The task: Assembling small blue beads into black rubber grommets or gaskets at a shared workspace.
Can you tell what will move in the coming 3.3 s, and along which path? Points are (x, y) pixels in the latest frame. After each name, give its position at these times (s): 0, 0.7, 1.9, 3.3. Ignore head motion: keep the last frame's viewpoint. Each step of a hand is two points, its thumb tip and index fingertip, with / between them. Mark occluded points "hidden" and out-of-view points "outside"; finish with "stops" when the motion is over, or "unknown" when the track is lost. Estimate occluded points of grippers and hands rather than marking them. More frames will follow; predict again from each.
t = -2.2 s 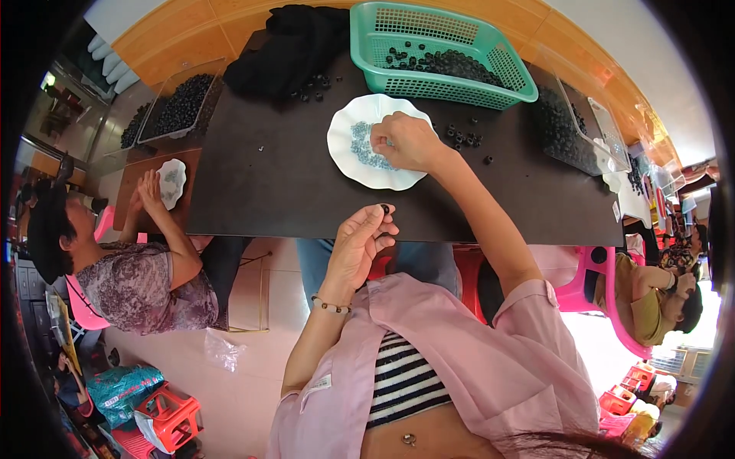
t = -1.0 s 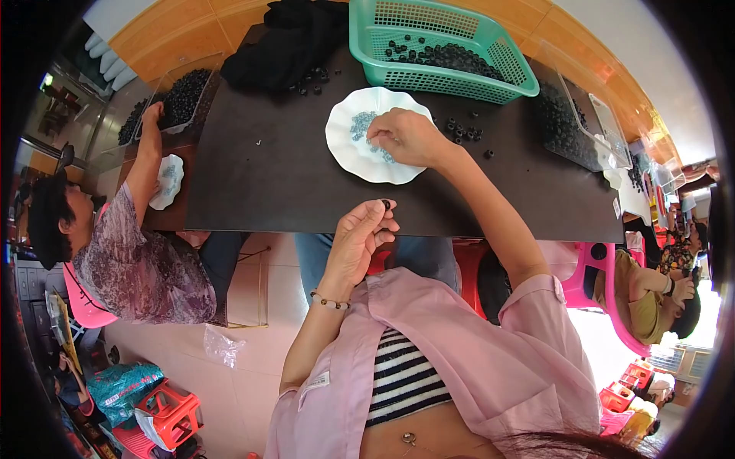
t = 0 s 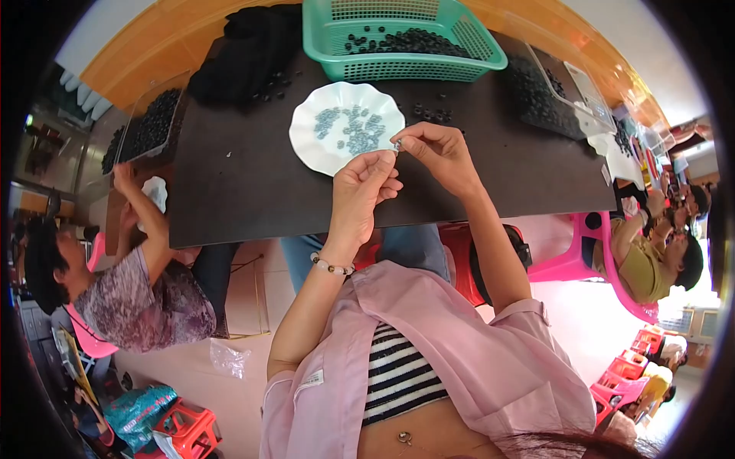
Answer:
black rubber grommet: (379, 177) (417, 147) hidden hidden
small blue bead: (396, 146) hidden (431, 143) hidden
left hand: (388, 157)/(395, 155) (425, 147)/(421, 147) (419, 141)/(412, 147) (422, 141)/(416, 150)
right hand: (405, 142)/(396, 142) (431, 151)/(428, 153) (437, 148)/(436, 137) (434, 150)/(433, 147)

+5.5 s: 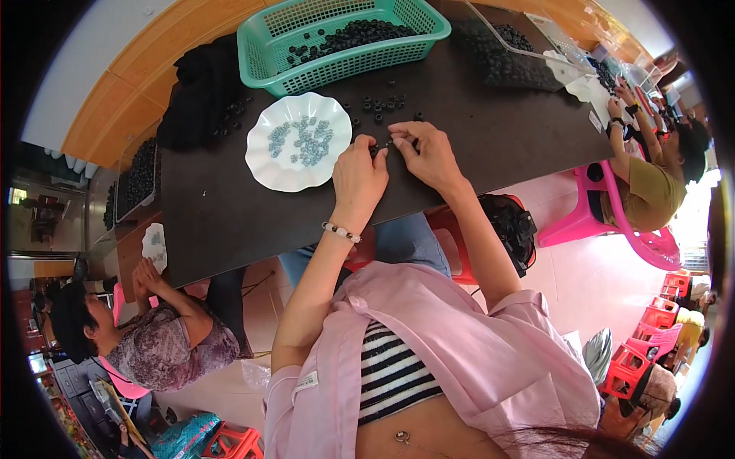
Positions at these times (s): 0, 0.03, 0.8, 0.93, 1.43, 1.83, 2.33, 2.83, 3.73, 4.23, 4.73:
black rubber grommet: (374, 150) (374, 150) (363, 185) (360, 187) (363, 196) (365, 202) (354, 206) (342, 207) (334, 201) stops
small blue bead: (389, 141) (389, 141) (374, 148) stops
left hand: (381, 152)/(371, 146) (381, 152)/(371, 146) (351, 177)/(369, 173) (343, 181)/(366, 181) (343, 191)/(363, 191) (348, 198)/(363, 199) (345, 208)/(358, 206) (333, 212)/(346, 201) (323, 203)/(340, 197) stops
right hand: (402, 139)/(396, 127) (404, 138)/(396, 126) (416, 142)/(410, 133) (406, 154)/(399, 142) (369, 207)/(358, 185) (370, 211)/(361, 194) (363, 214)/(352, 200) (353, 217)/(343, 202) (416, 108)/(410, 102) (398, 110)/(391, 106) (345, 145)/(345, 139)

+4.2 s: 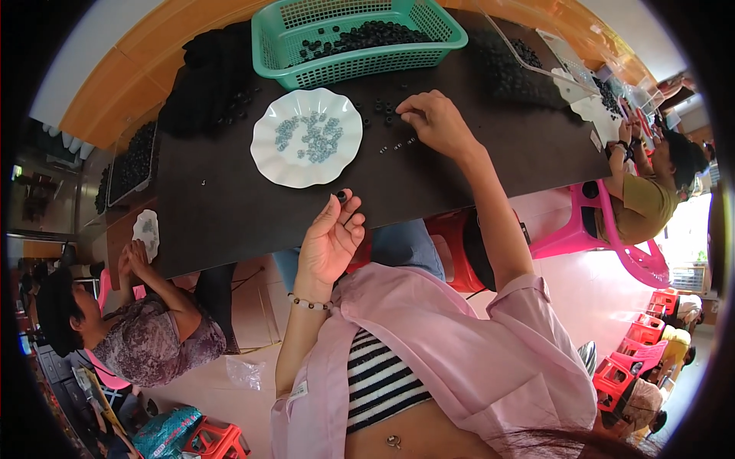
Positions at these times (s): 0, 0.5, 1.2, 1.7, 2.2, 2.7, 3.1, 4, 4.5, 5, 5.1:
black rubber grommet: (341, 196) (344, 196) (359, 200) (364, 201) (360, 203) (363, 212) (372, 213) (380, 227) (359, 201) stops
small blue bead: (384, 150) (384, 150) (384, 150) (384, 150) (384, 150) (376, 152) (372, 213) (363, 205) (360, 201) stops
left hand: (329, 199)/(346, 194) (332, 200)/(348, 195) (348, 202)/(360, 194) (353, 201)/(367, 194) (350, 207)/(364, 199) (355, 219)/(366, 205) (363, 219)/(373, 204) (379, 231)/(385, 222) (350, 206)/(364, 200) (348, 204)/(363, 199) unknown
right hand: (410, 115)/(404, 110) (355, 144)/(355, 138) (420, 106)/(413, 98) (376, 128)/(368, 118) (400, 146)/(392, 136) (389, 163)/(384, 154) (386, 215)/(383, 203) (390, 229)/(390, 208) (393, 123)/(385, 114) (378, 127)/(369, 121) (377, 126)/(370, 121)

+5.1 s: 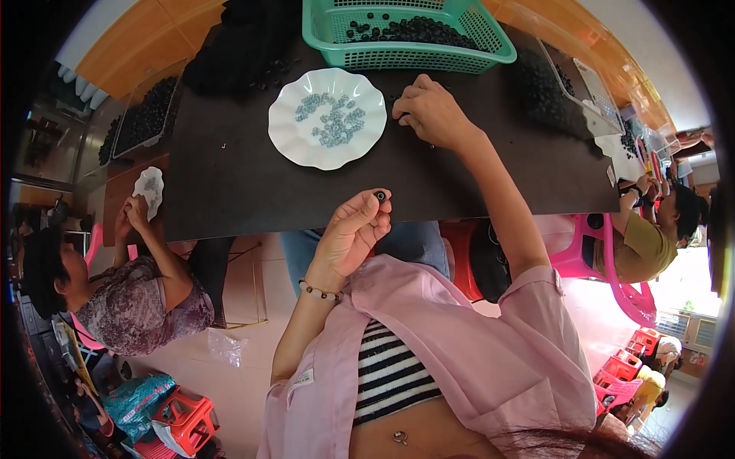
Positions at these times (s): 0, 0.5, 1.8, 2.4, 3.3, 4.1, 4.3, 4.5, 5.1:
black rubber grommet: (380, 196) (378, 195) (378, 212) (378, 216) (384, 235) (378, 240) (376, 242) (374, 244) (382, 257)
small black rubber cap: hidden (412, 123) (392, 203) (385, 211) (392, 234) (386, 242) (384, 243) (382, 247) (387, 256)
small blue bead: (380, 196) (378, 195) (379, 211) hidden hidden hidden hidden hidden hidden
right hand: (407, 120)/(400, 114) (416, 122)/(407, 118) (401, 199)/(398, 200) (394, 209)/(395, 210) (398, 236)/(381, 221) (396, 250)/(363, 231) (393, 250)/(361, 229) (388, 258)/(356, 233) (392, 269)/(366, 249)

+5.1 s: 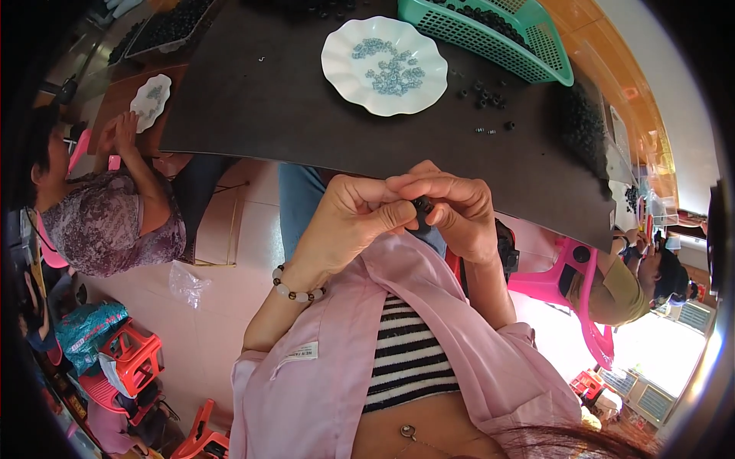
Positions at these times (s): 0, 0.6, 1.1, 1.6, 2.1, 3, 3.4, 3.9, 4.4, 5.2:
black rubber grommet: (420, 205) (426, 217) (430, 205) (432, 209) (470, 168) hidden hidden hidden hidden hidden
small black rubber cap: (426, 207) (430, 216) (435, 208) (435, 210) (472, 171) hidden hidden hidden hidden hidden
left hand: (413, 208)/(420, 203) (421, 216)/(427, 216) (423, 210)/(428, 207) (422, 211)/(424, 215) (408, 162)/(423, 167) (401, 168)/(410, 163) (403, 169)/(413, 166) (404, 172)/(414, 169) (403, 171)/(414, 169) (411, 169)/(423, 164)
right hand: (434, 218)/(406, 192) (431, 229)/(412, 204) (453, 225)/(413, 189) (447, 213)/(422, 198) (477, 177)/(462, 157) (612, 116)/(617, 112) (531, 121)/(531, 112) (522, 136)/(517, 122) (520, 96)/(513, 83) (504, 123)/(481, 115)

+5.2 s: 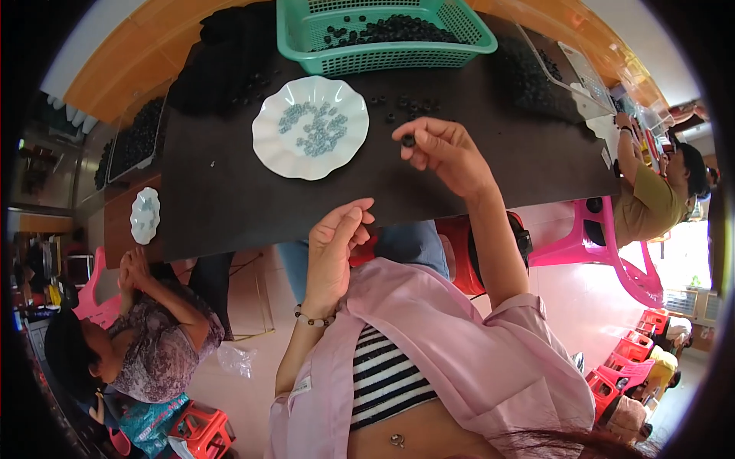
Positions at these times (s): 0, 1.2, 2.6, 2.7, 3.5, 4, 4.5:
black rubber grommet: (408, 140) (367, 210) (361, 226) (351, 223) (353, 212) stops
small blue bead: (424, 145) (424, 145) (424, 145) (420, 147) (386, 162) (355, 209) (357, 209)
left hand: (355, 212)/(368, 201) (354, 212)/(369, 216) (344, 224)/(356, 231) (339, 224)/(355, 223) (338, 211)/(357, 210) (344, 217)/(356, 216) (344, 214)/(357, 215)
right hand: (416, 132)/(397, 134) (379, 197)/(358, 206) (381, 224)/(373, 213) (408, 184)/(400, 172) (397, 167)/(393, 163) (365, 207)/(360, 204) (364, 209)/(351, 198)

